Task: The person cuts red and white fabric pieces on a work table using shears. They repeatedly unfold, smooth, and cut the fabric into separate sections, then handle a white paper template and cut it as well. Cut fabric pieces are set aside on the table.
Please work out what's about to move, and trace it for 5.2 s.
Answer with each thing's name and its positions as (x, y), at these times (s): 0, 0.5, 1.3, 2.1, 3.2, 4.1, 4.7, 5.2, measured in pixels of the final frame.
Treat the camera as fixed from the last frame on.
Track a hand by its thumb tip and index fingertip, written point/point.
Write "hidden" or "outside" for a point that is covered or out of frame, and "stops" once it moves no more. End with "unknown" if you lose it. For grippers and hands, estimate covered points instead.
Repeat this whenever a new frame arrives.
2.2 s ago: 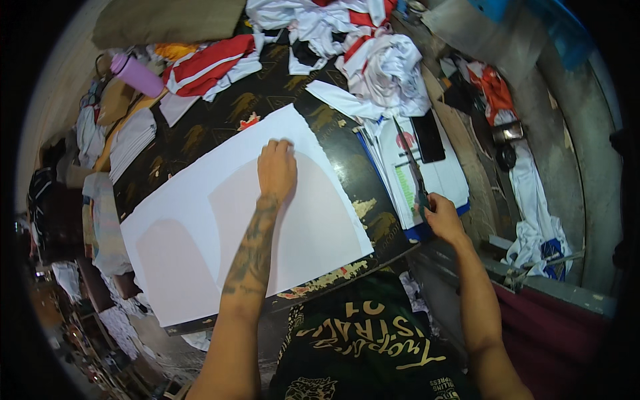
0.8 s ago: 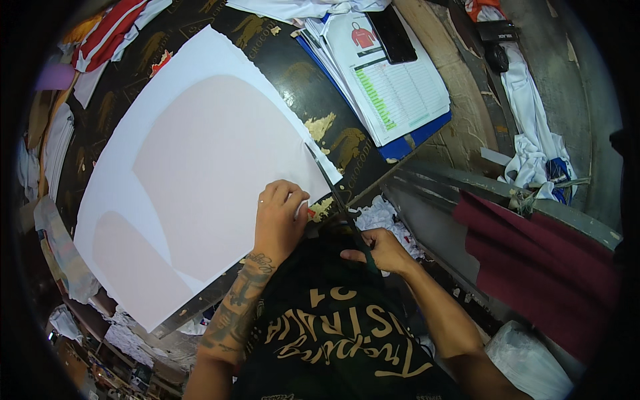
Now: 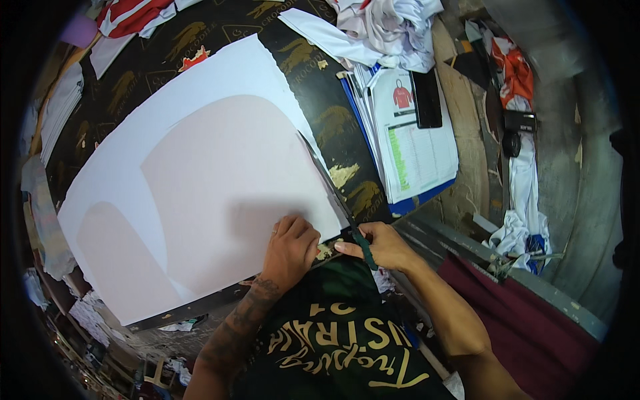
large green-handled shears: (341, 201) (336, 160) (301, 90) (229, 90) (369, 111) (405, 196) (391, 204) (396, 201)
left hand: (314, 242)/(315, 237) (313, 226)/(312, 215) (284, 156)/(268, 132) (290, 152)/(273, 132) (295, 193)/(286, 170) (337, 234)/(341, 228) stops
right hand: (337, 248)/(364, 252) (347, 209)/(375, 208) (346, 113)/(369, 90) (269, 94)/(283, 58) (401, 130)/(426, 135) (445, 217)/(451, 196) (432, 224)/(434, 199) (436, 219)/(439, 193)

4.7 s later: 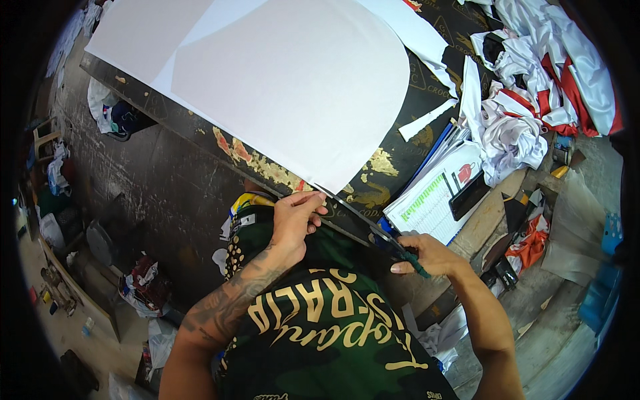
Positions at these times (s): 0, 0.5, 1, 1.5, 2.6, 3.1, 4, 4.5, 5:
large green-handled shears: (376, 228) (382, 230) (382, 228) (371, 222) (330, 192) (318, 187) (285, 162) (246, 137) (251, 186)
left hand: (323, 195)/(323, 197) (324, 196)/(324, 198) (324, 194)/(324, 195) (325, 196)/(323, 198) (330, 203)/(332, 204) (334, 206)/(336, 211) (336, 211)/(337, 218) (341, 215)/(341, 222) (82, 92)/(80, 92)
right hand: (391, 271)/(404, 259) (397, 272)/(413, 259) (398, 270)/(410, 258) (387, 264)/(398, 251) (346, 237)/(371, 230) (333, 233)/(352, 222) (290, 207)/(322, 202) (252, 183)/(291, 176) (239, 230)/(271, 240)

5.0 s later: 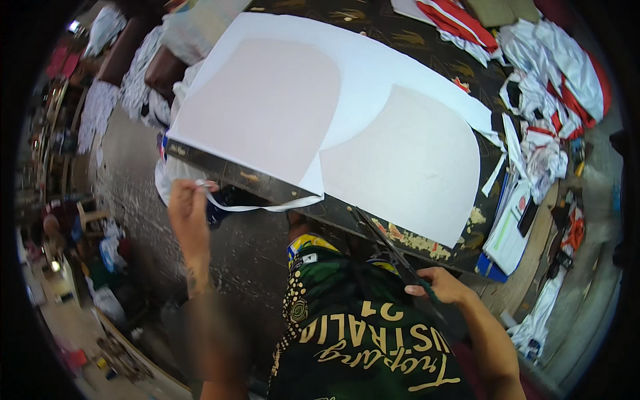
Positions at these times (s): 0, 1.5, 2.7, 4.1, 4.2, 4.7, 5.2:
large green-handled shears: (398, 256) (286, 208) (325, 177) (377, 141) (378, 144) (382, 227) (317, 269)
left hand: (210, 187)/(207, 186) (303, 157)/(309, 151) (292, 157)/(305, 153) (297, 161)/(306, 155) (298, 161)/(307, 155) (300, 198)/(313, 186) (289, 176)/(305, 170)
right hand: (403, 289)/(416, 291) (249, 220)/(248, 232) (281, 190)/(280, 216) (351, 154)/(354, 184) (353, 154)/(357, 183) (371, 256)/(374, 280) (297, 308)/(301, 308)

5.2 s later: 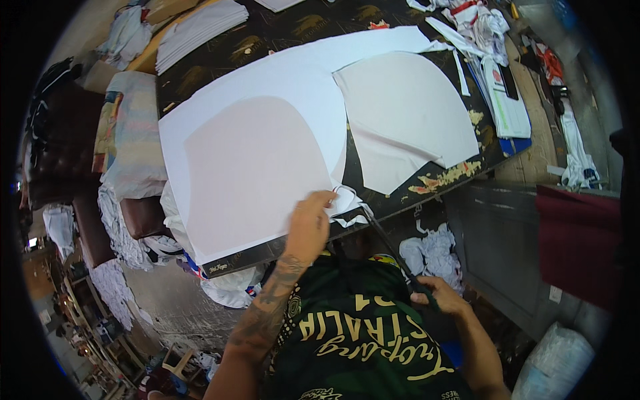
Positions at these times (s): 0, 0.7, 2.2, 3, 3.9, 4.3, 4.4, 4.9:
large green-handled shears: (398, 258) (363, 279) (333, 179) (328, 115) (265, 88) (231, 105) (224, 107) (198, 131)
left hand: (322, 213)/(330, 199) (306, 199)/(315, 190) (306, 233)/(313, 221) (299, 152)/(287, 133) (304, 149)/(294, 133) (312, 147)/(300, 132) (315, 146)/(300, 131) (321, 143)/(305, 127)
right hand: (409, 298)/(410, 295) (357, 309)/(364, 302) (337, 238)/(363, 250) (356, 154)/(385, 147) (302, 89)/(314, 64) (266, 103)/(277, 73) (255, 107)/(266, 76) (224, 130)/(233, 98)

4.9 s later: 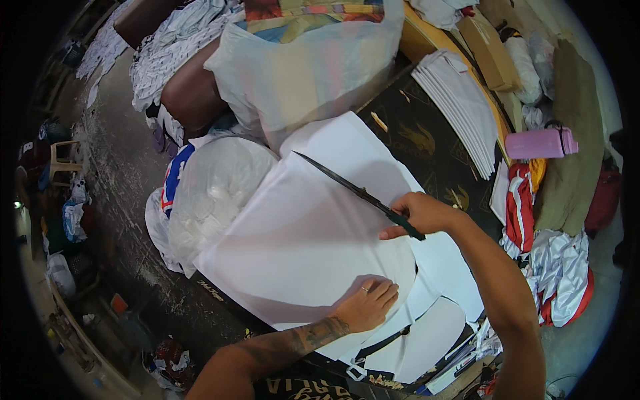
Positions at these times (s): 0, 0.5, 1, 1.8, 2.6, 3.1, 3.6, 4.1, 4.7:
large green-handled shears: (364, 194) (352, 184) (428, 380) (460, 370) stops
pale pink curved fabric panel: (428, 338) (428, 338) (428, 338) (437, 332) (428, 324) (430, 309) (498, 95) (472, 107) (472, 107)
pale pink curved fabric panel: (305, 245) (305, 245) (305, 245) (305, 245) (305, 245) (305, 245) (305, 245) (314, 258) (361, 286)
white fabric sheet: (385, 180) (385, 180) (419, 238) hidden hidden hidden hidden hidden hidden
left hand: (382, 313)/(391, 294) (378, 300)/(388, 281) (434, 265)/(452, 250) (425, 332)/(450, 314) (413, 329)/(411, 326) (397, 318)/(393, 303) (452, 45)/(448, 29) (361, 317)/(381, 289) (371, 318)/(377, 298)
right hand: (376, 238)/(410, 226) (364, 228)/(401, 227) (415, 377)/(415, 381) (439, 374)/(442, 375) (448, 329)/(453, 322) (465, 307)/(471, 304) (518, 150)/(529, 152) (403, 317)/(407, 313) (440, 363)/(450, 362)

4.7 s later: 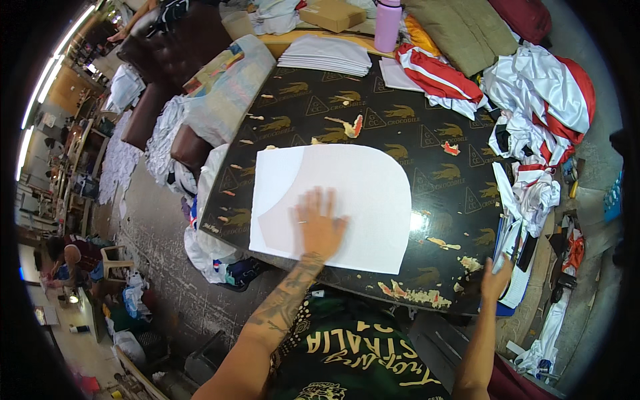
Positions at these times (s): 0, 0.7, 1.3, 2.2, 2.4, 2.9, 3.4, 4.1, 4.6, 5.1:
large green-handled shears: (508, 250) (517, 258) (431, 279) (408, 277) (388, 273) (351, 265) (316, 256) (309, 253) (368, 293) (279, 277)
narrow white fabric strip: hidden hidden (311, 260) (327, 263) (321, 263) (310, 258) (306, 257) (308, 270) hidden hidden
left hand: (344, 220)/(328, 192) (282, 192)/(262, 175) (379, 282)/(380, 284) (383, 277)/(385, 278) (386, 277)/(388, 278) (392, 282)/(393, 281) (395, 279)/(399, 283) (310, 337)/(308, 337) (255, 277)/(250, 276) (260, 233)/(249, 222)
right hand: (488, 261)/(501, 255) (505, 279)/(508, 282) (458, 300)/(461, 290) (431, 298)/(446, 286) (418, 296)/(434, 284) (380, 289)/(401, 278) (345, 280)/(365, 272) (338, 277)/(363, 267) (382, 319)/(399, 316) (281, 305)/(298, 303)

